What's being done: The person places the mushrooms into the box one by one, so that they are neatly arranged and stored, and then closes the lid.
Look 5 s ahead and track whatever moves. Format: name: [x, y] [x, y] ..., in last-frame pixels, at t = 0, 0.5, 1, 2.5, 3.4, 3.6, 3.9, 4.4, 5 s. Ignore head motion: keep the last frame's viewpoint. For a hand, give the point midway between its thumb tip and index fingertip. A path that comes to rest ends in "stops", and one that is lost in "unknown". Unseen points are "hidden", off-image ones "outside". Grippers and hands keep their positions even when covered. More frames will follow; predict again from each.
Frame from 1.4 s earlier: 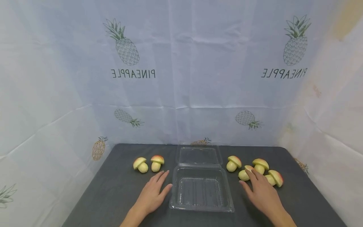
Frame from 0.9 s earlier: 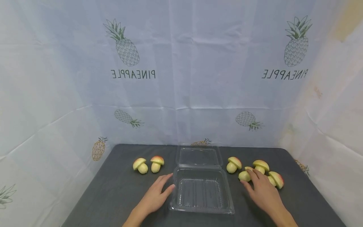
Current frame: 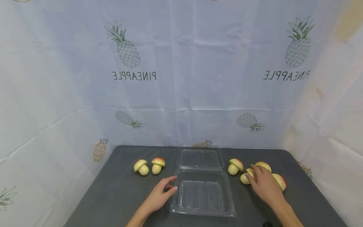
yellow toy mushroom with reddish cap: [248, 177] [248, 177] [248, 176] [246, 180] [234, 176] [231, 175] [227, 175] [220, 175] [211, 176]
right hand: [250, 173] [249, 173] [248, 174] [246, 173] [234, 169] [231, 168] [226, 168] [219, 169] [210, 170]

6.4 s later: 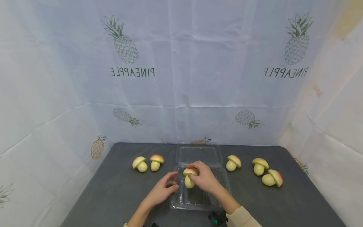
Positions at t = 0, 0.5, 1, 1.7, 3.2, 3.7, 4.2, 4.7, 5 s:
yellow toy mushroom with reddish cap: [190, 177] [186, 180] stops
right hand: [187, 172] [183, 177] [181, 179] [184, 179] [208, 175] [216, 171] [225, 167] [231, 163] [234, 159]

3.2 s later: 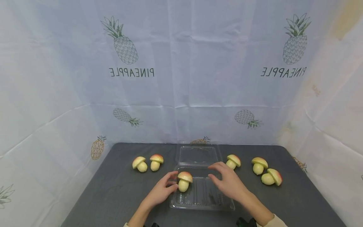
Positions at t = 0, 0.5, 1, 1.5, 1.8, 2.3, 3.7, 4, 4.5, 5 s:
yellow toy mushroom with reddish cap: [233, 162] [233, 162] [233, 162] [233, 162] [233, 162] [233, 162] [233, 162] [233, 162] [230, 160] [225, 161]
right hand: [208, 175] [216, 170] [224, 167] [231, 162] [234, 158] [234, 156] [233, 158] [234, 157] [230, 155] [225, 156]

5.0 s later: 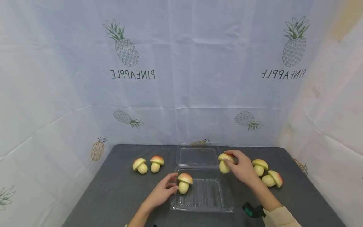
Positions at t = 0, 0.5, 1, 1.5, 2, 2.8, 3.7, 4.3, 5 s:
yellow toy mushroom with reddish cap: [226, 163] [219, 166] [212, 171] [207, 177] [204, 181] [200, 183] stops
right hand: [225, 157] [217, 162] [210, 168] [204, 174] [200, 177] [196, 180] [201, 180] [208, 183] [224, 180]

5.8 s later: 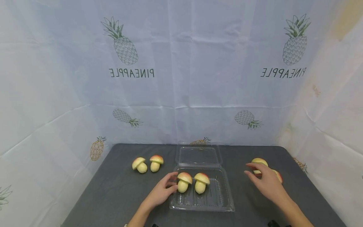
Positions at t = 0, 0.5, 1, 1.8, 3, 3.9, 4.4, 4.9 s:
yellow toy mushroom with reddish cap: [275, 177] [275, 177] [275, 177] [271, 178] [266, 177] [248, 172] [238, 171] [229, 173]
right hand: [247, 171] [263, 168] [272, 168] [276, 172] [270, 172] [250, 166] [240, 167] [230, 168]

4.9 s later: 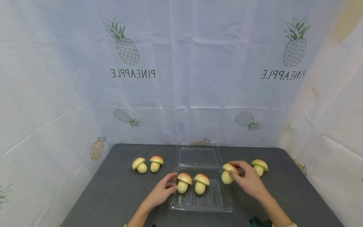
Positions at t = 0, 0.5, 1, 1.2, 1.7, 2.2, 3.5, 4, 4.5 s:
yellow toy mushroom with reddish cap: [229, 173] [221, 177] [217, 179] [215, 180] [213, 182] stops
right hand: [230, 169] [221, 173] [215, 176] [213, 177] [210, 179] [209, 180] [218, 177] [226, 176] [235, 174]

